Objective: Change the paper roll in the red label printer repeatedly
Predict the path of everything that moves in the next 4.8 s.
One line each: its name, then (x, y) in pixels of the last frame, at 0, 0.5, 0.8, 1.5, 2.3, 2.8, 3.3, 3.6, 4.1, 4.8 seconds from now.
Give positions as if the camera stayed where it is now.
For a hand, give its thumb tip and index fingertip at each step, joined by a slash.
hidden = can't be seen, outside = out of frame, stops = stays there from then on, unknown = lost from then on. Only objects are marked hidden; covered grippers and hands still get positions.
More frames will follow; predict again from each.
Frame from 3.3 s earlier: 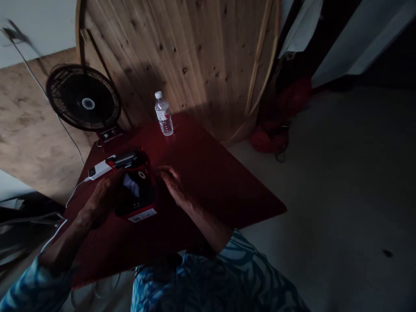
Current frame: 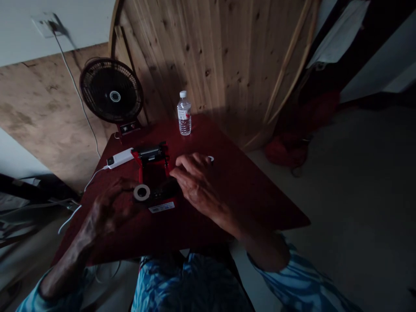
black paper roll with white core: (146, 192) (147, 168) (149, 167) (147, 161) (151, 185) (150, 176) (152, 174) (153, 176) hidden hidden
left hand: (139, 200)/(139, 189) (148, 177)/(152, 171) (152, 175)/(156, 173) (148, 171)/(146, 159) (156, 187)/(153, 185) (148, 178)/(148, 177) (153, 179)/(152, 177) (155, 175)/(151, 174) (153, 193)/(157, 192) (151, 214)/(162, 202)
right hand: (177, 175)/(171, 181) (155, 152)/(145, 151) (160, 156)/(149, 158) (186, 162)/(182, 159) (167, 189)/(165, 176) (195, 173)/(189, 171) (193, 181)/(184, 179) (193, 181)/(184, 180) (193, 184)/(183, 180) (157, 143)/(154, 144)

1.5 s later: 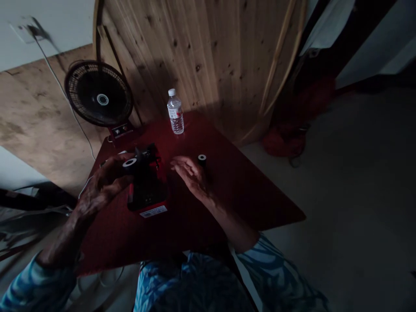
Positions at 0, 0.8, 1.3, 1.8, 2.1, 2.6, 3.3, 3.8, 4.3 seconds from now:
red and black label printer: (148, 186) (148, 186) (148, 186) (148, 186) (148, 186) (148, 186) (141, 187) (140, 194) (143, 191)
black paper roll with white core: (133, 166) (138, 191) (141, 180) (144, 178) (144, 180) hidden hidden hidden hidden
left hand: (134, 177)/(132, 164) (143, 193)/(140, 191) (139, 183)/(139, 182) (145, 183)/(145, 181) (144, 179)/(142, 178) (141, 199)/(147, 197) (142, 220)/(153, 207) (145, 224)/(151, 210) (148, 214)/(137, 192)
right hand: (174, 165)/(171, 161) (154, 194)/(153, 181) (186, 175)/(179, 173) (185, 182)/(175, 180) (185, 183)/(175, 181) (185, 185)/(174, 182) (145, 146)/(143, 147) (162, 185)/(154, 181) (166, 187)/(156, 183)

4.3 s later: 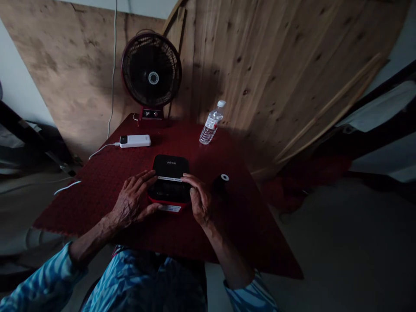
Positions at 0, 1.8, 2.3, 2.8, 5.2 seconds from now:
left hand: (161, 205)/(158, 179) (152, 183)/(153, 169) (159, 175)/(157, 178) (165, 174)/(168, 172) unknown

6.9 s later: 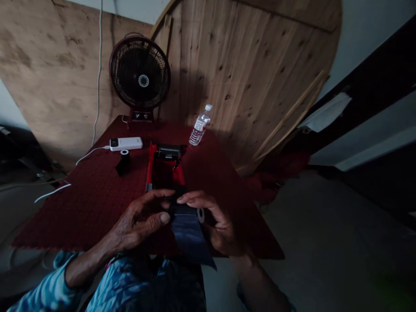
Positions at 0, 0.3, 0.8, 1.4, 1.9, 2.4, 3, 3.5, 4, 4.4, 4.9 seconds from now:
black paper roll with white core: (187, 213) (171, 218) (164, 207) (167, 200) (155, 223) (158, 196) (160, 176) (159, 176) hidden hidden hidden
left hand: (167, 212)/(173, 194) (160, 226)/(163, 199) (160, 216)/(162, 206) (163, 204)/(161, 201) (150, 232)/(159, 217) unknown
right hand: (196, 223)/(187, 208) (178, 223)/(176, 211) (176, 200)/(169, 197) (174, 189)/(169, 186) (174, 215)/(159, 208) (200, 176)/(195, 174) (191, 185)/(184, 184) (192, 184)/(185, 184) (197, 159)/(193, 152) (196, 171)/(183, 173) (194, 191)/(184, 178)

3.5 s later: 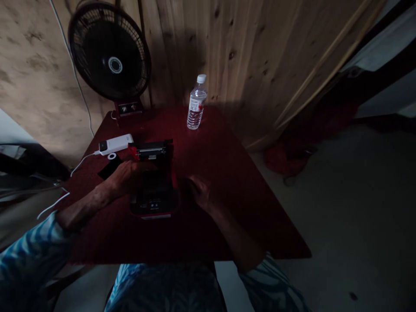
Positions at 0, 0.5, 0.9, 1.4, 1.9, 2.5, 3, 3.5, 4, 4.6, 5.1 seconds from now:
black paper roll with white core: (152, 178) hidden hidden hidden hidden hidden hidden hidden (153, 177) (175, 185) (227, 169)
left hand: (142, 175)/(156, 174) (152, 211)/(155, 210) (148, 226)/(156, 219) (141, 215)/(139, 188) (135, 195)/(136, 176) (137, 195)/(139, 173) (135, 192)/(135, 173) unknown
right hand: (188, 182)/(181, 182) (187, 155)/(184, 146) (182, 173)/(170, 176) (184, 196)/(173, 182) (196, 180)/(189, 171) (180, 182)/(175, 179) (181, 182)/(175, 178) (180, 182)/(174, 177) (179, 184)/(173, 177) (177, 195)/(173, 175) (218, 173)/(225, 161)

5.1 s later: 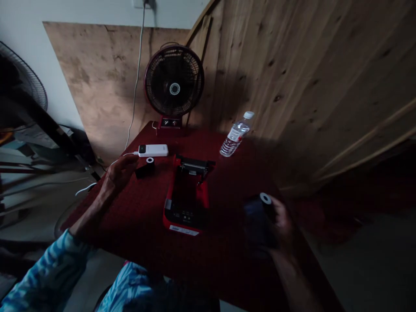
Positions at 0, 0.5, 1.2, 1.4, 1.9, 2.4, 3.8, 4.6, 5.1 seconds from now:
black paper roll with white core: (150, 166) (149, 166) (148, 175) (150, 185) (184, 188) (180, 186) hidden hidden hidden
black paper roll with white core: (263, 206) (243, 204) stops
left hand: (139, 162)/(141, 158) (147, 163)/(155, 156) (143, 175)/(150, 164) (152, 175)/(161, 171) (189, 195)/(193, 185) (185, 192)/(191, 190) (184, 226)/(192, 217) (169, 207)/(177, 194) (175, 189)/(176, 173)
right hand: (253, 207)/(259, 197) (240, 203)/(244, 197) (239, 205)/(240, 195) (239, 208)/(239, 195) (239, 206)/(239, 194) (240, 206)/(238, 194) (266, 193)/(265, 178) (213, 196)/(207, 194) unknown

